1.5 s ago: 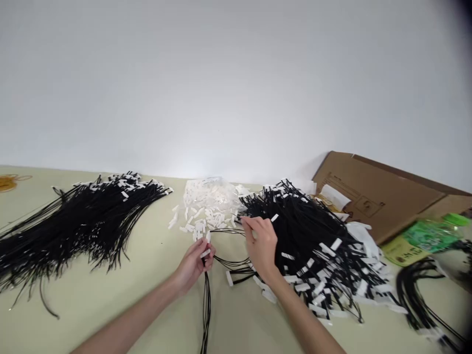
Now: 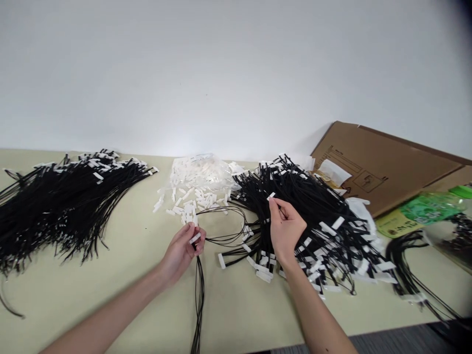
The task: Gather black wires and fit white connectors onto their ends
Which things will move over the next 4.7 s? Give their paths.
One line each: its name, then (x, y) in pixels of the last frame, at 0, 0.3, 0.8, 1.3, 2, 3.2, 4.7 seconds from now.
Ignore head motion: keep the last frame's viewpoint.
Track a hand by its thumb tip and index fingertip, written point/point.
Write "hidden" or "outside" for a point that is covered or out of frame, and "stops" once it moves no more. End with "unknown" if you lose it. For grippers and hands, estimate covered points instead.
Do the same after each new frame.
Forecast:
right hand: (272, 202)/(272, 202) (270, 203)/(270, 203) (273, 202)/(272, 202) (274, 202)/(274, 202) (273, 201)/(272, 202) (263, 205)/(261, 204) (240, 227)/(237, 221)

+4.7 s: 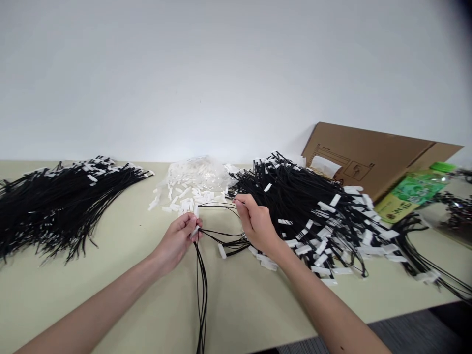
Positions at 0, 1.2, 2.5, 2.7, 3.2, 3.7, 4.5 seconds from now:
bundle of black wires: (200, 240) (207, 246) (208, 250) (208, 251) (209, 251) (209, 247) (207, 243)
small white connector: (196, 212) (205, 218) (209, 225) (211, 227) (211, 227) (212, 222) (208, 219)
left hand: (202, 218)/(197, 225) (209, 225)/(209, 234) (214, 231)/(209, 243) (215, 232)/(211, 244) (215, 232)/(212, 244) (212, 227)/(212, 238) (207, 223)/(210, 225)
right hand: (238, 207)/(235, 203) (224, 223)/(220, 223) (221, 229)/(224, 233) (222, 227)/(224, 233) (223, 227)/(228, 232) (225, 224)/(229, 229) (221, 226)/(224, 231)

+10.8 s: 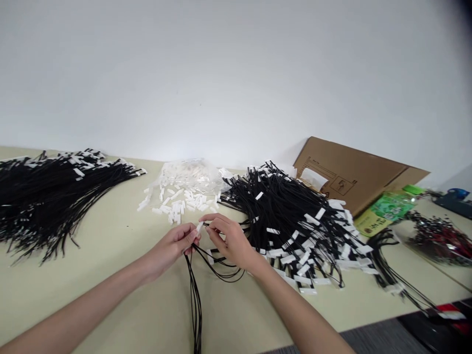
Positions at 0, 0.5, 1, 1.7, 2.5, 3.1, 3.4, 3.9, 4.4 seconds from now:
bundle of black wires: (194, 254) (194, 255) (193, 251) (188, 245) (190, 246) (193, 247) (192, 247) (192, 250) (190, 247)
small white connector: (199, 227) (199, 228) (196, 224) (187, 218) (190, 218) stops
left hand: (200, 231)/(196, 242) (201, 231)/(198, 241) (199, 229)/(195, 237) (192, 222)/(188, 230) (193, 222)/(189, 232) (194, 224)/(193, 234) (194, 226)/(193, 235) (196, 229)/(192, 238) (194, 224)/(189, 234)
right hand: (210, 232)/(211, 237) (212, 232)/(213, 238) (210, 227)/(208, 225) (220, 216)/(212, 219) (212, 226)/(211, 229) (212, 227)/(213, 231) (213, 225)/(215, 233) (210, 230)/(209, 233) (209, 230)/(204, 230)

